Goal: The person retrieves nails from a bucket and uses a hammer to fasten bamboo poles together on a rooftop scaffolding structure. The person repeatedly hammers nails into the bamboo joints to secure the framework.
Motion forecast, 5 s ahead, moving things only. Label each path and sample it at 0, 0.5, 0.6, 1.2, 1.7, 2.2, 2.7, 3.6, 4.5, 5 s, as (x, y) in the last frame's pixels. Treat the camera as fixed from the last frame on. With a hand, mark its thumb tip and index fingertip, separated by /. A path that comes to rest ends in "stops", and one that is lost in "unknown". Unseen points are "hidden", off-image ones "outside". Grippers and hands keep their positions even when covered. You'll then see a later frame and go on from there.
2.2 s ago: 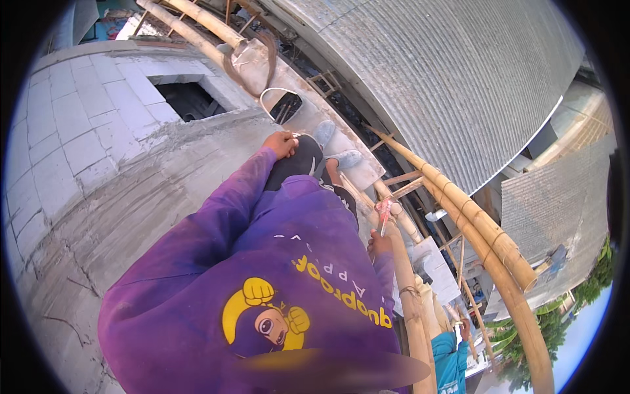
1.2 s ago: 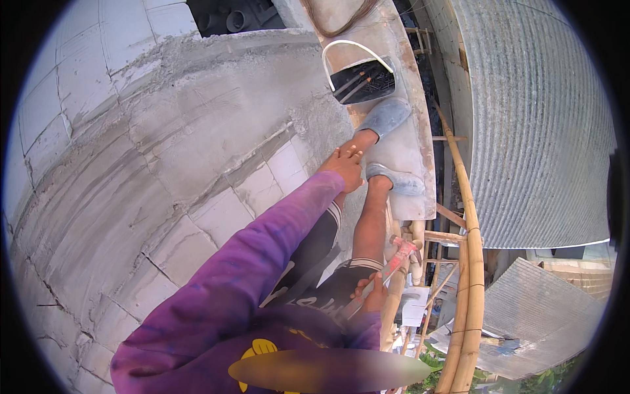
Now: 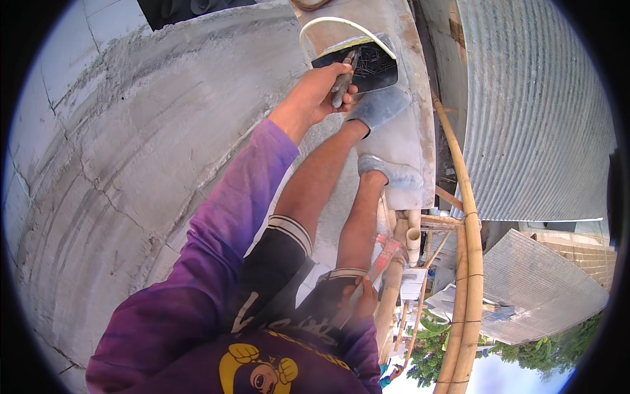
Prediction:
metal pincers: (345, 79) (372, 66) (372, 66) (372, 66) (372, 66) (372, 66) (361, 81) (357, 91) hidden hidden
left hand: (348, 68)/(351, 78) (341, 71)/(337, 61) (339, 78)/(338, 67) (339, 77)/(342, 71) (344, 76)/(346, 75) (350, 70)/(349, 64) (341, 86)/(349, 76) (339, 80)/(354, 67) (353, 64)/(348, 61) (358, 70)/(351, 65)

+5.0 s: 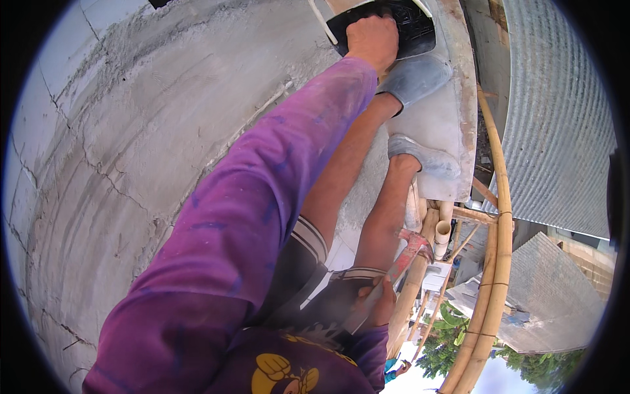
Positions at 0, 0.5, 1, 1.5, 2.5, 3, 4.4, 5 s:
red claw hammer: (396, 270) (398, 270) (400, 271) (402, 269) (398, 270) (400, 270) (389, 265) (391, 251)
metal pincers: hidden hidden (383, 54) (407, 36) stops
long steel nail: hidden hidden (354, 29) (416, 84) hidden hidden (472, 298) hidden
left hand: (387, 35)/(379, 30) (387, 31)/(375, 21) (370, 19)/(363, 12) (417, 66)/(421, 41) (345, 41)/(347, 31) (363, 28)/(362, 22) (451, 312)/(460, 297) (391, 199)/(394, 184)
right hand: (390, 277)/(375, 280) (392, 277)/(377, 281) (395, 278)/(381, 282) (395, 277)/(380, 281) (394, 276)/(379, 280) (395, 277)/(380, 281) (384, 267)/(370, 271) (387, 251)/(370, 249)

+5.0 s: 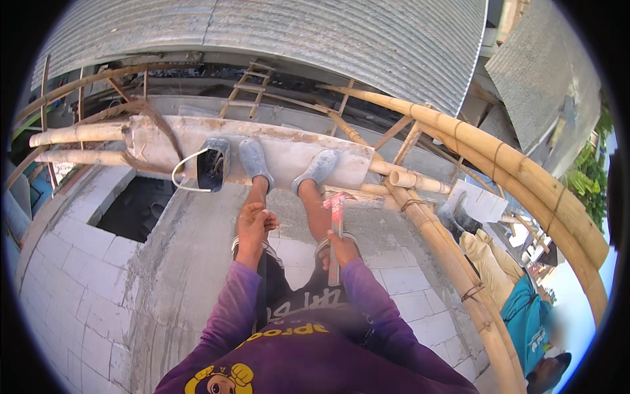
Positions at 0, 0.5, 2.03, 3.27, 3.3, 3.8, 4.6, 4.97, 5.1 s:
red claw hammer: (336, 229) (345, 211) (388, 265) (499, 218) (497, 217) (489, 206) (471, 184) (474, 183) (477, 184)
long steel nail: hidden hidden hidden (584, 239) (584, 240) (599, 227) hidden hidden hidden
left hand: (265, 210)/(263, 205) (205, 146)/(208, 144) unknown
right hand: (329, 231)/(327, 243) (336, 230)/(335, 243) (379, 267)/(373, 269) (495, 225)/(491, 218) (494, 224)/(489, 215) (484, 217)/(478, 208) (458, 193)/(469, 189) (464, 191)/(471, 187) (468, 193)/(472, 188)

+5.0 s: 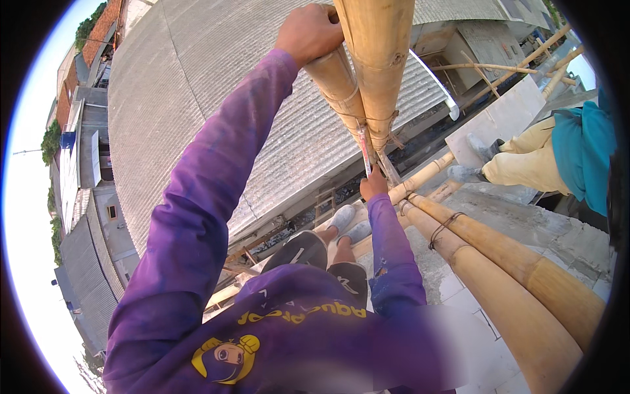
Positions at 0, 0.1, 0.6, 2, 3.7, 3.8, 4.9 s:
red claw hammer: (367, 164) (365, 164) (359, 167) (375, 195) (375, 265) (376, 265) (382, 271)
long steel nail: hidden hidden hidden hidden (345, 156) (347, 149) (372, 109)
left hand: (346, 28)/(333, 17) (343, 27)/(334, 13) (347, 30)/(342, 14) (365, 24)/(343, 25) (347, 169)/(351, 166) (348, 151)/(352, 152) (360, 105)/(361, 106)
right hand: (365, 178)/(372, 168) (362, 178)/(369, 169) (357, 189)/(366, 176) (370, 218)/(371, 210) (369, 287)/(379, 278) (370, 287)/(379, 279) (372, 290)/(382, 285)

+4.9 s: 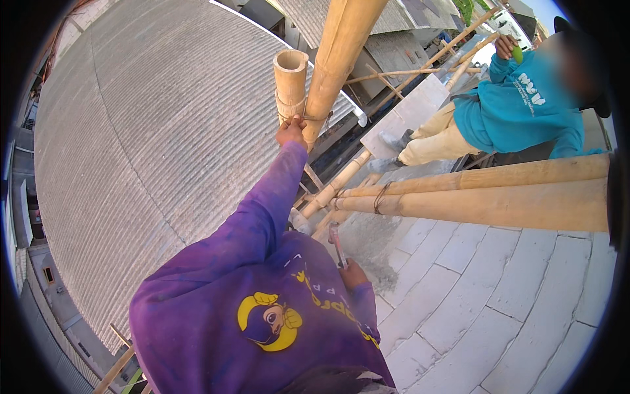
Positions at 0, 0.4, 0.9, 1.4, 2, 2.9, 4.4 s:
red claw hammer: (340, 252) (341, 249) (356, 234) (374, 211) (373, 146) (356, 158) (355, 145)
long steel nail: (306, 118) (306, 120) (247, 89) (299, 35) (290, 41) (273, 54) (310, 118)
left hand: (296, 116)/(296, 117) (295, 117)/(296, 119) (240, 81)/(243, 83) (302, 38)/(295, 34) (282, 42)/(275, 36) (281, 55)/(272, 61) (312, 121)/(310, 122)
right hand: (337, 270)/(343, 265) (339, 267)/(346, 261) (349, 254)/(354, 248) (363, 229)/(367, 222) (360, 151)/(360, 151) (352, 163)/(354, 166) (352, 152)/(352, 154)

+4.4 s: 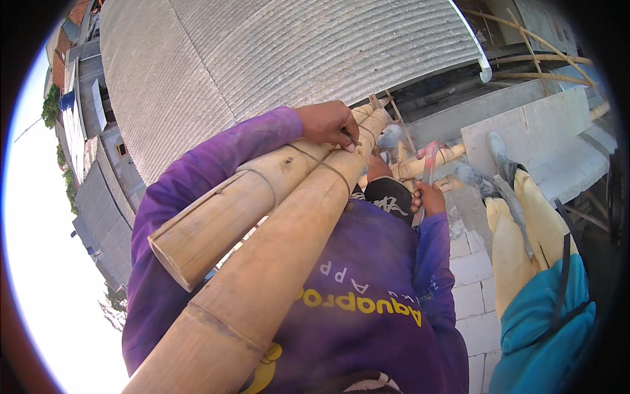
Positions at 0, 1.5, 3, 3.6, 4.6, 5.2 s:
red claw hammer: (428, 172) (428, 167) (426, 171) (424, 174) (415, 179) (425, 168)
long steel nail: (353, 140) (369, 136) (369, 140) (373, 137) (368, 132) (370, 130)
left hand: (352, 151)/(353, 145) (369, 143)/(366, 141) (370, 146)/(366, 146) (374, 148)/(368, 145) (369, 139)/(360, 145) (368, 139)/(362, 143)
right hand: (418, 183)/(419, 183) (420, 195)/(423, 178) (417, 199)/(422, 179) (412, 204)/(419, 182) (409, 205)/(414, 184) (417, 199)/(421, 175)

